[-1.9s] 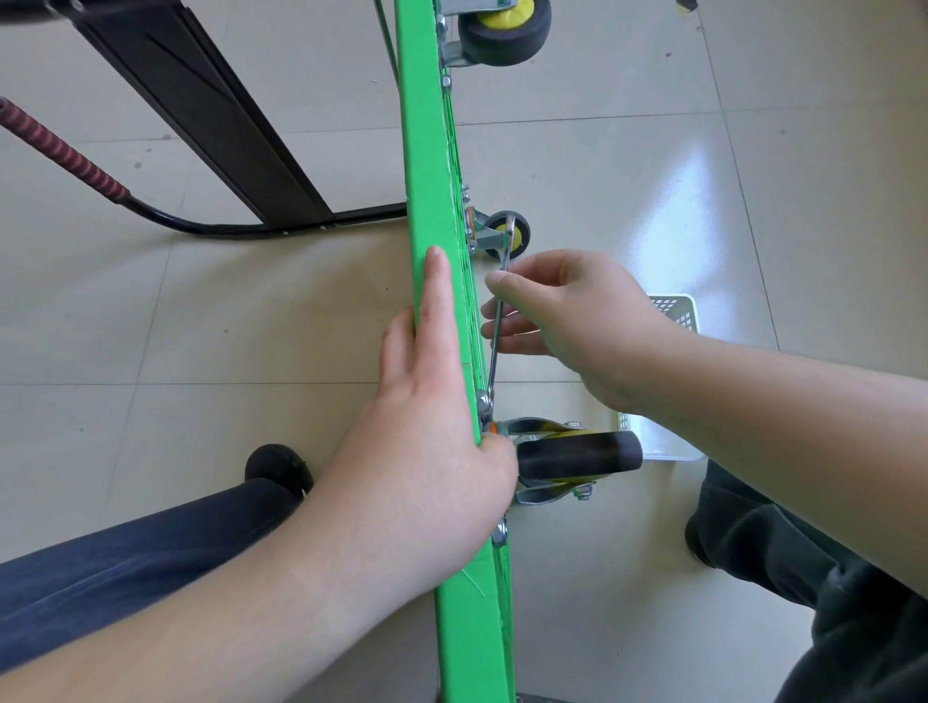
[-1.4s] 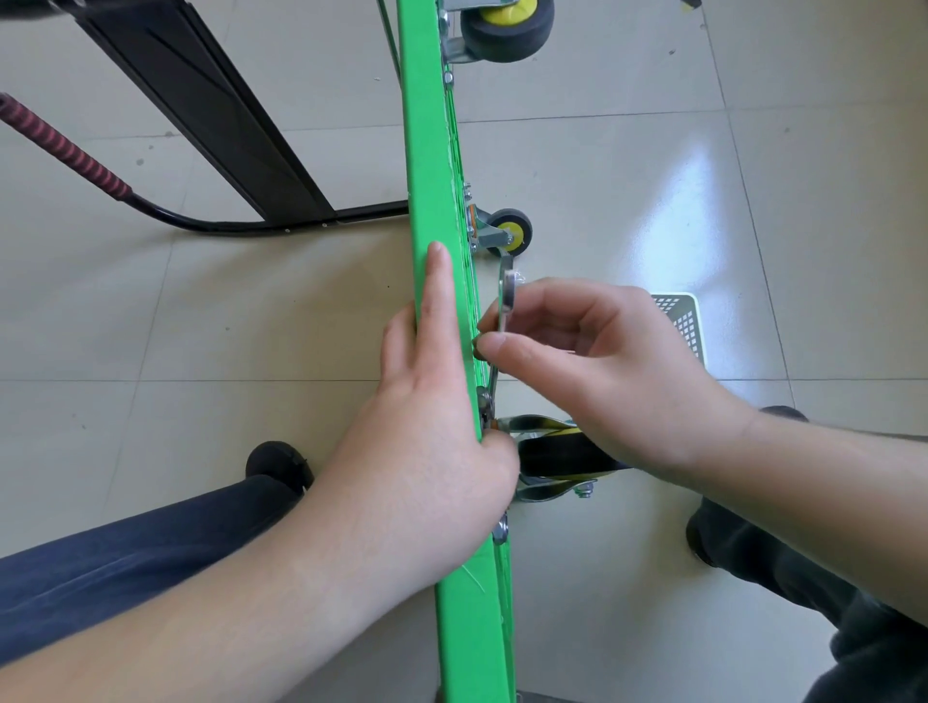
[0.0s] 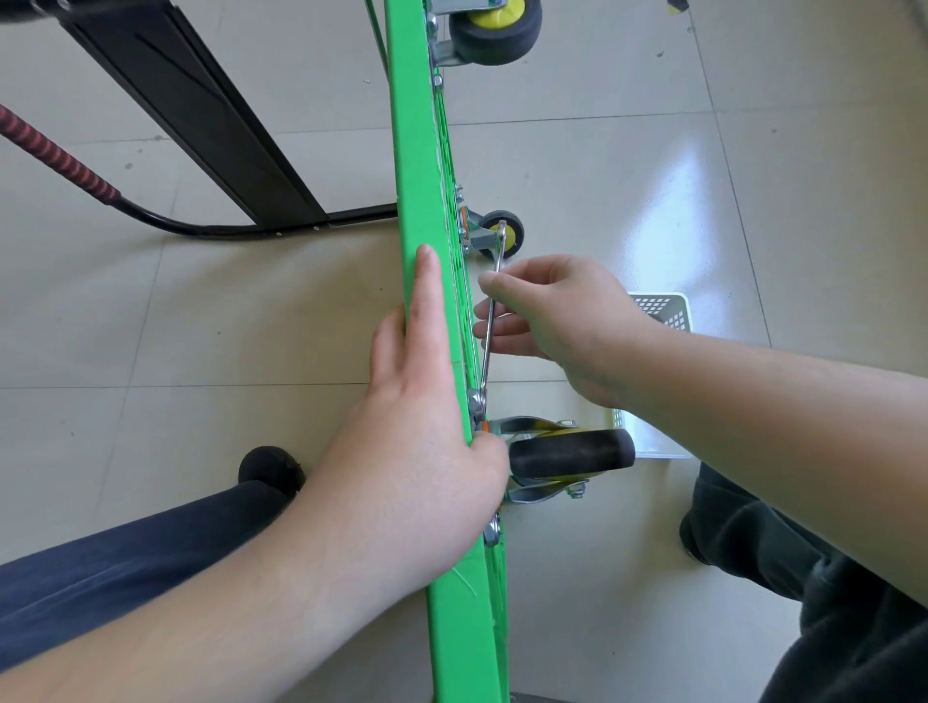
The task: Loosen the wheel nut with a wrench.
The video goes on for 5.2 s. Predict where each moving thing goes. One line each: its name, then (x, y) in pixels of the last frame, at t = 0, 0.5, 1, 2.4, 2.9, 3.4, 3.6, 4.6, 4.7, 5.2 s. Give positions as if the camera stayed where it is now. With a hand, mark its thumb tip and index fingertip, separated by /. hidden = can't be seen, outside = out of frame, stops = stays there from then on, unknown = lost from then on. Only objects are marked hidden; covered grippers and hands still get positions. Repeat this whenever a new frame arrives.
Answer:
silver open-end wrench: (490, 319) (492, 319) (500, 309) (485, 318) (485, 328) (498, 296) (508, 289) (486, 310) (484, 313) (488, 341)
right hand: (484, 279)/(487, 298) (483, 305)/(480, 309) (493, 293)/(495, 297) (480, 276)/(479, 293) (474, 334)/(475, 328) (494, 266)/(495, 269) (508, 243)/(506, 258) (474, 287)/(482, 293) (475, 291)/(480, 298) (480, 354)/(482, 341)

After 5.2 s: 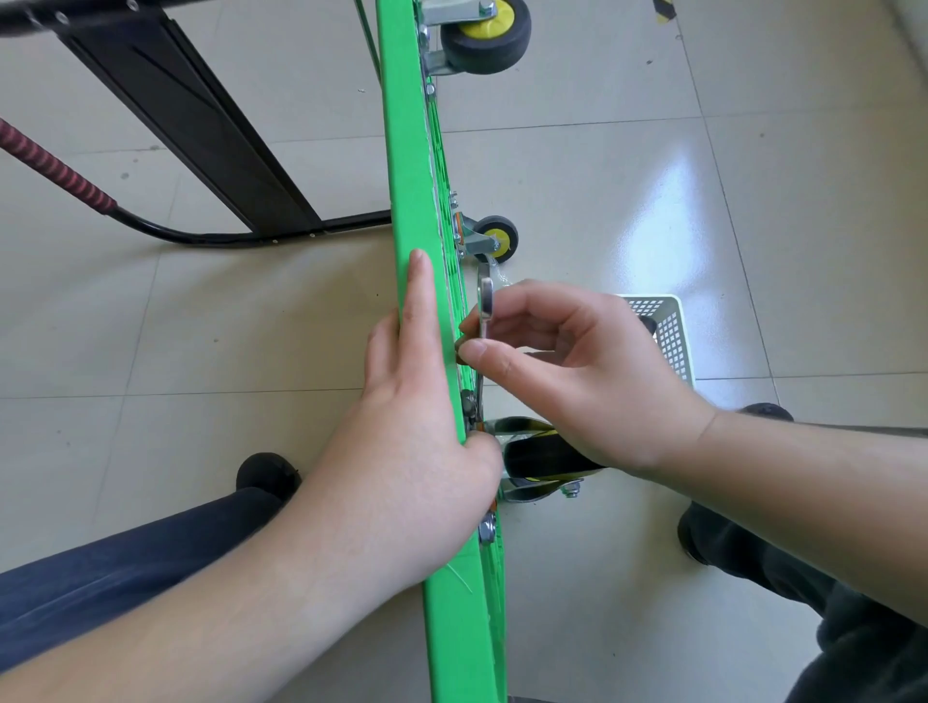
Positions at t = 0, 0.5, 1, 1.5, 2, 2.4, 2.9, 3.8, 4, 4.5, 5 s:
silver open-end wrench: (481, 342) (512, 298) (489, 330) (478, 316) (483, 330) (484, 323) (498, 308) (490, 332) (479, 315) (487, 350) (554, 257)
right hand: (474, 355)/(476, 343) (512, 253)/(511, 273) (484, 288)/(489, 304) (471, 280)/(473, 294) (474, 331)/(476, 328) (475, 319)/(477, 313) (498, 260)/(498, 279) (486, 294)/(491, 308) (471, 282)/(475, 291) (485, 364)/(482, 353) (552, 238)/(550, 234)

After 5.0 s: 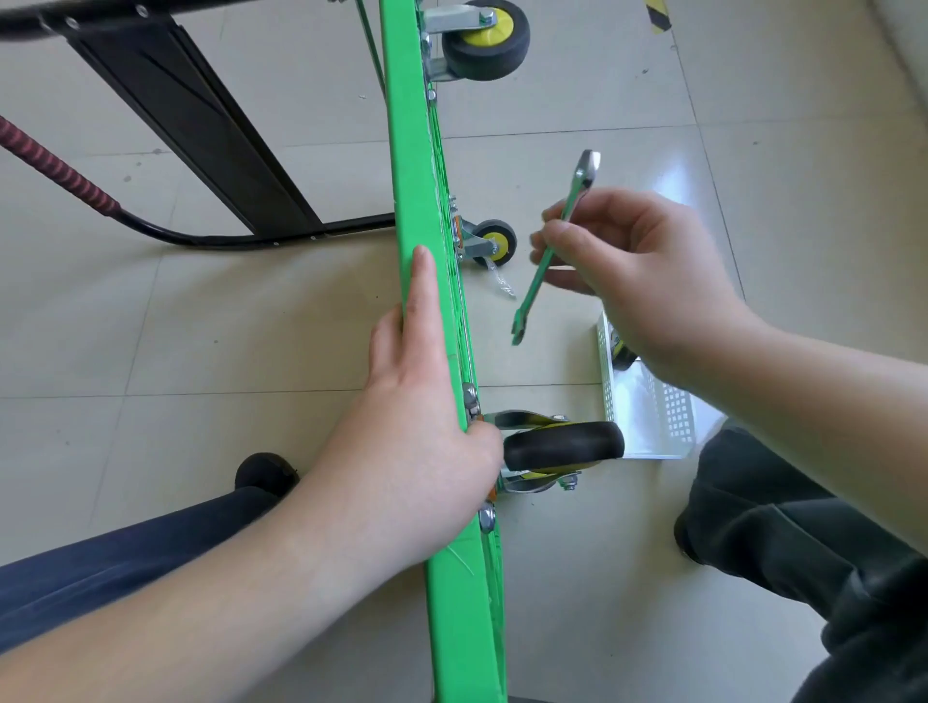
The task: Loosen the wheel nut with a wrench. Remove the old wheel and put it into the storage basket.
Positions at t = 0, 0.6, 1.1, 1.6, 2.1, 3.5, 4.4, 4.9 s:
silver open-end wrench: (551, 252) (690, 376) (663, 465) (662, 452) (652, 433) stops
right hand: (549, 236)/(547, 232) (710, 348)/(694, 357) (686, 455)/(691, 453) (679, 485)/(679, 470) (660, 473)/(675, 481) (470, 403)/(493, 418) (478, 413)/(484, 419) (478, 419)/(484, 415)

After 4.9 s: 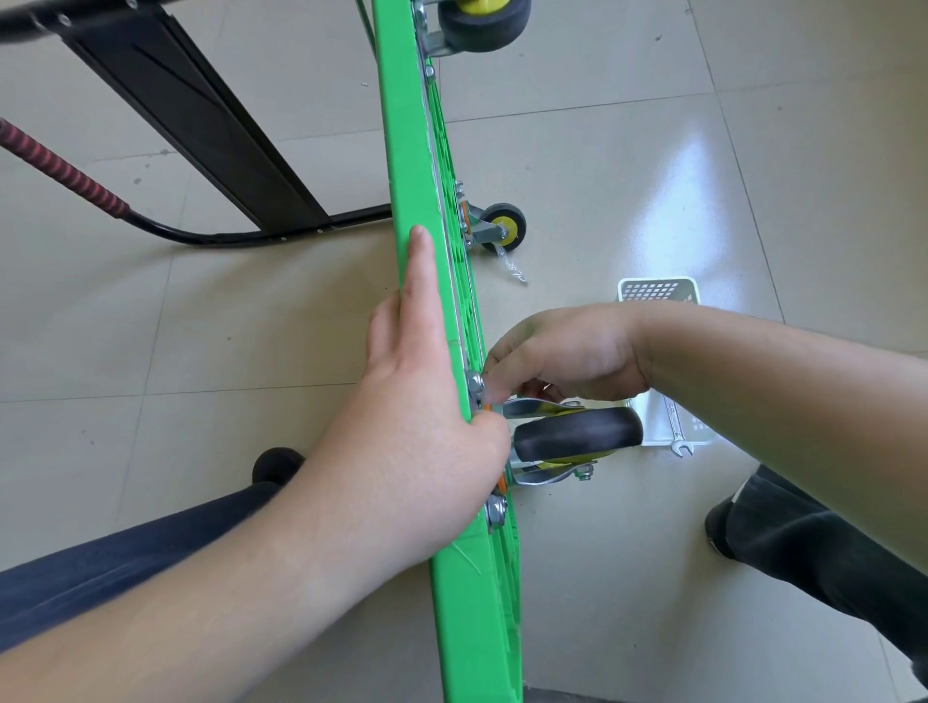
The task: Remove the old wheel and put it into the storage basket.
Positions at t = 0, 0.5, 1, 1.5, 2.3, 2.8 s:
right hand: (487, 409)/(494, 404) (476, 403)/(491, 404) (483, 386)/(503, 400) stops

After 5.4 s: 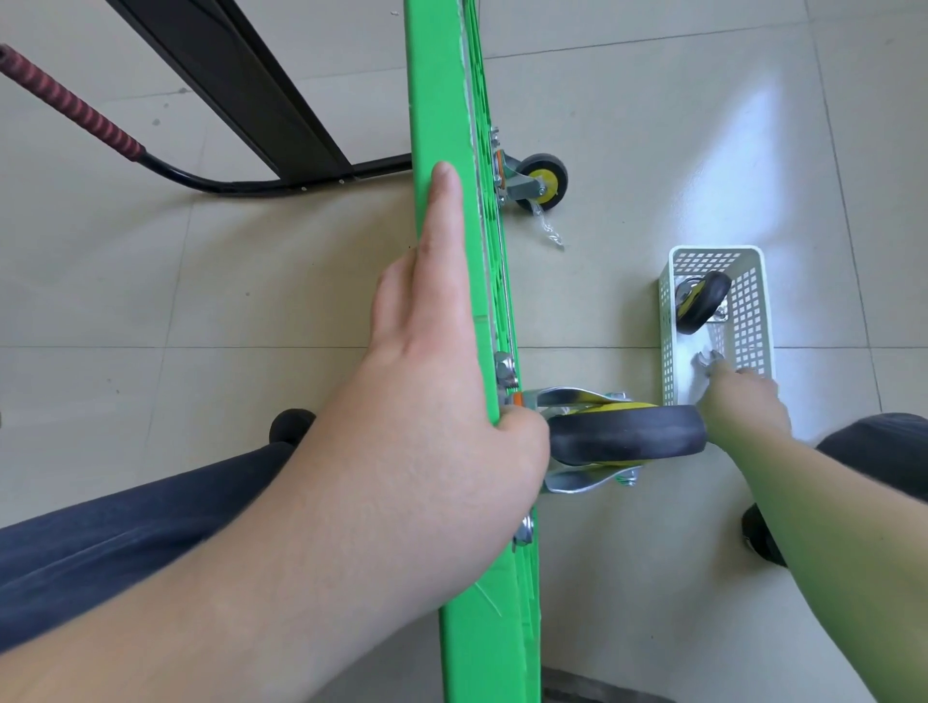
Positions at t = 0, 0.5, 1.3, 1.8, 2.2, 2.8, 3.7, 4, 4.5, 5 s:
silver open-end wrench: (706, 368) (729, 354) (785, 321) outside (721, 150) (623, 241) (661, 160) (668, 194) (580, 160) (540, 177)

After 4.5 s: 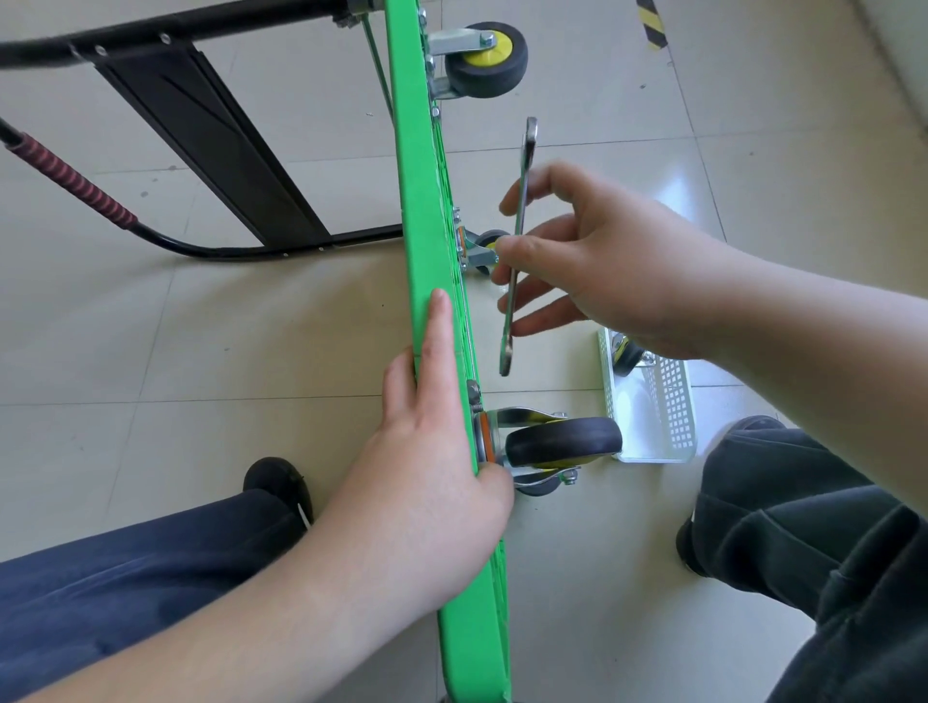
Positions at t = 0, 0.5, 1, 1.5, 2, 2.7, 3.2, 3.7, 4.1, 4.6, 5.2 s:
silver open-end wrench: (518, 249) (491, 259) (474, 278) (481, 282) (499, 366) (523, 226) (491, 287) (486, 332) (489, 308) (483, 284) (504, 290)
left hand: (498, 459)/(443, 277) (496, 459)/(440, 277) (502, 457)/(419, 278) (497, 446)/(394, 289) (488, 447)/(398, 289) (496, 454)/(403, 300) stops
right hand: (504, 245)/(509, 225) (477, 257)/(490, 237) (470, 265)/(467, 260) (484, 264)/(470, 276) (493, 375)/(495, 361) (526, 182)/(516, 204) (490, 233)/(489, 262) (479, 290)/(482, 308) (485, 259)/(486, 278) (488, 255)/(474, 266) (504, 274)/(501, 274)

